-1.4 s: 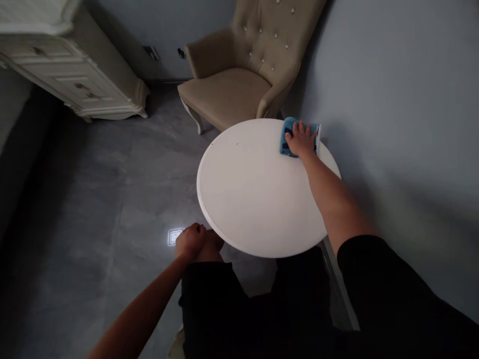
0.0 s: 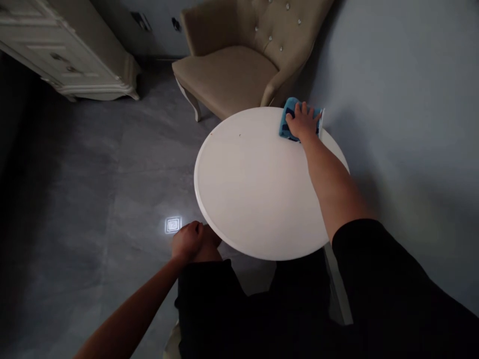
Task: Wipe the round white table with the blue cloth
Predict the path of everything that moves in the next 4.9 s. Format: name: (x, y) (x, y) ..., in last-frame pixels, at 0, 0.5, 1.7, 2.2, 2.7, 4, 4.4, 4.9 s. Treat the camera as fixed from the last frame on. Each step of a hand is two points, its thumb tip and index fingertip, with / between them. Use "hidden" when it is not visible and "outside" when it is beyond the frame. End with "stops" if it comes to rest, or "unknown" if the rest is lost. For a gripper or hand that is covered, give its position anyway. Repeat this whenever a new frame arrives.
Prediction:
folded blue cloth: (301, 120) (300, 217) (289, 140) (283, 254) (281, 145) (264, 199) (264, 121) (254, 138)
left hand: (201, 225)/(201, 233) (199, 230)/(200, 235) (194, 226)/(195, 233) (200, 233)/(203, 236) (196, 227)/(198, 233) (197, 229)/(199, 235) (192, 226)/(195, 233) (190, 227)/(194, 234)
right hand: (288, 114)/(297, 104) (282, 217)/(287, 193) (274, 135)/(283, 122) (261, 254)/(263, 227) (264, 140)/(273, 128) (244, 199)/(251, 178) (247, 114)/(257, 105) (236, 136)/(246, 122)

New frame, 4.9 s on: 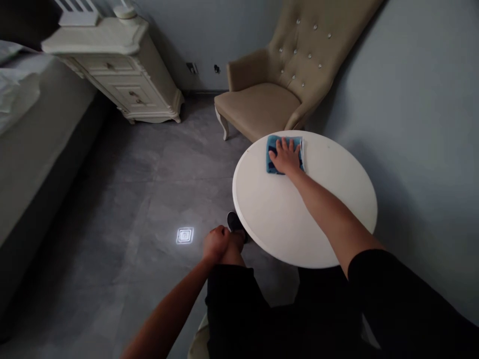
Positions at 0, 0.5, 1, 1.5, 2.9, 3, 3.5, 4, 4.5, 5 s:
folded blue cloth: (285, 155) (277, 243) (274, 147) (252, 176) (255, 194) (259, 215) (376, 241) (267, 240) (361, 253) (362, 179)
left hand: (225, 228)/(227, 235) (230, 232)/(231, 237) (227, 229)/(228, 235) (227, 230)/(228, 235) (230, 231)/(230, 235) (231, 232)/(231, 236) (232, 232)/(232, 235) (237, 234)/(234, 234) (242, 239)/(239, 240) (238, 227)/(235, 235)
right hand: (271, 152)/(278, 141) (256, 248)/(255, 222) (260, 144)/(267, 135) (235, 177)/(241, 162) (239, 197)/(241, 181) (244, 222)/(244, 202) (359, 234)/(364, 219) (249, 256)/(247, 230) (345, 248)/(347, 228) (348, 169)/(355, 160)

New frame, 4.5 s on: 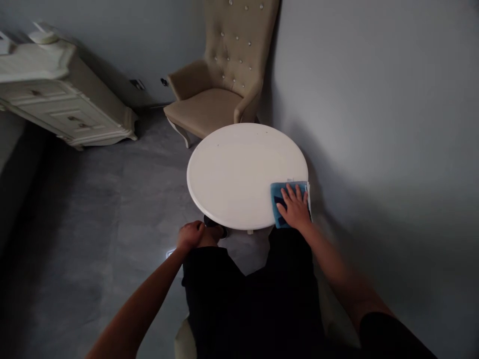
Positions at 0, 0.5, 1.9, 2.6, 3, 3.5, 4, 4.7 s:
folded blue cloth: (290, 203) (289, 151) (281, 155) (270, 161) (270, 200) (261, 130) (260, 168) (253, 155)
left hand: (203, 224)/(203, 227) (199, 216)/(199, 224) (189, 165)/(191, 174) stops
right hand: (278, 203)/(280, 188) (277, 146)/(283, 138) (268, 152)/(273, 143) (258, 161)/(262, 150) (256, 204)/(256, 188) (248, 127)/(253, 119) (248, 168)/(250, 155) (242, 156)/(244, 145)

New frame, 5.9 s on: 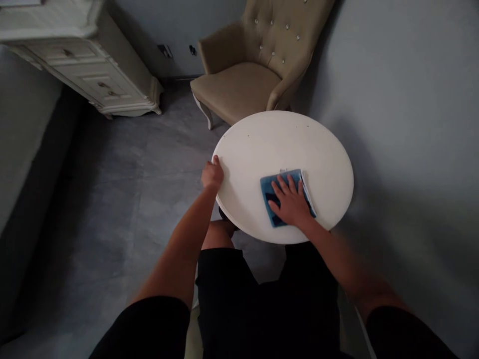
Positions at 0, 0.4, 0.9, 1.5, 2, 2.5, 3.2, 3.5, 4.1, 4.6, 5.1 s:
folded blue cloth: (287, 197) (288, 122) (285, 153) (279, 184) (278, 117) (274, 207) (278, 126) (271, 126) (255, 200) (263, 121) (251, 211)
right hand: (269, 201)/(271, 183) (274, 116)/(281, 109) (269, 150)/(275, 137) (262, 187)/(267, 170) (264, 109)/(272, 105) (256, 209)/(260, 190) (262, 123)/(268, 112) (255, 121)/(263, 111) (238, 204)/(239, 185) (246, 117)/(253, 107) (234, 216)/(234, 194)

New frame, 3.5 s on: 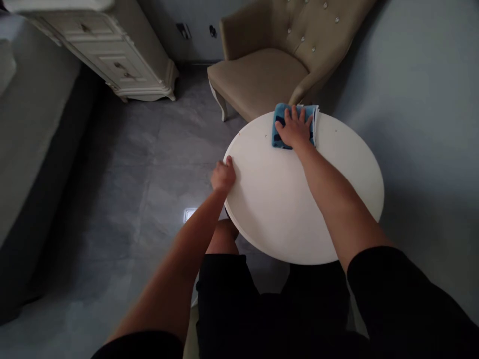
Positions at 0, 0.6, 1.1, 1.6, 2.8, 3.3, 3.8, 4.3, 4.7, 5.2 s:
folded blue cloth: (295, 127) (270, 213) (285, 120) (263, 225) (249, 203) (237, 163) (238, 207) (365, 231) (271, 228) (350, 247)
left hand: (228, 156)/(227, 165) (225, 157)/(227, 165) (220, 156)/(226, 163) (220, 157)/(228, 163) (210, 169)/(219, 166) (210, 247)/(215, 235) (225, 232)/(225, 232) (238, 234)/(232, 235) (232, 227)/(227, 230) (229, 224)/(225, 229)
right hand: (278, 120)/(287, 108) (250, 216)/(253, 193) (267, 115)/(276, 103) (244, 228)/(246, 203) (230, 208)/(234, 186) (216, 164)/(222, 147) (216, 220)/(217, 196) (348, 222)/(356, 205) (250, 231)/(254, 206) (333, 243)/(337, 221)

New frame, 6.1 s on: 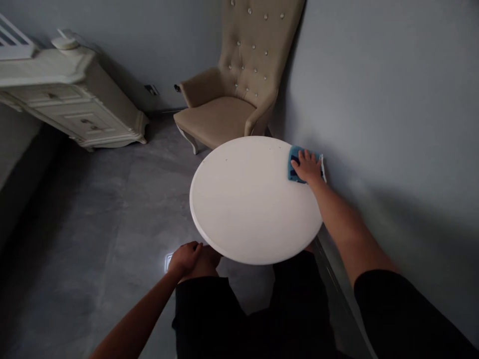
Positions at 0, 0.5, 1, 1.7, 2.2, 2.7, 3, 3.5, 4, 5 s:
folded blue cloth: (306, 166) (307, 235) (291, 153) (297, 226) (288, 185) (282, 151) (287, 193) (282, 213) (274, 145) (269, 207)
right hand: (293, 159)/(300, 151) (291, 236)/(293, 217) (279, 149)/(286, 141) (280, 227)/(283, 208) (273, 185)/(279, 171) (270, 146)/(278, 139) (272, 194)/(279, 179) (267, 215)/(271, 196) (262, 140)/(271, 134) (254, 210)/(256, 193)

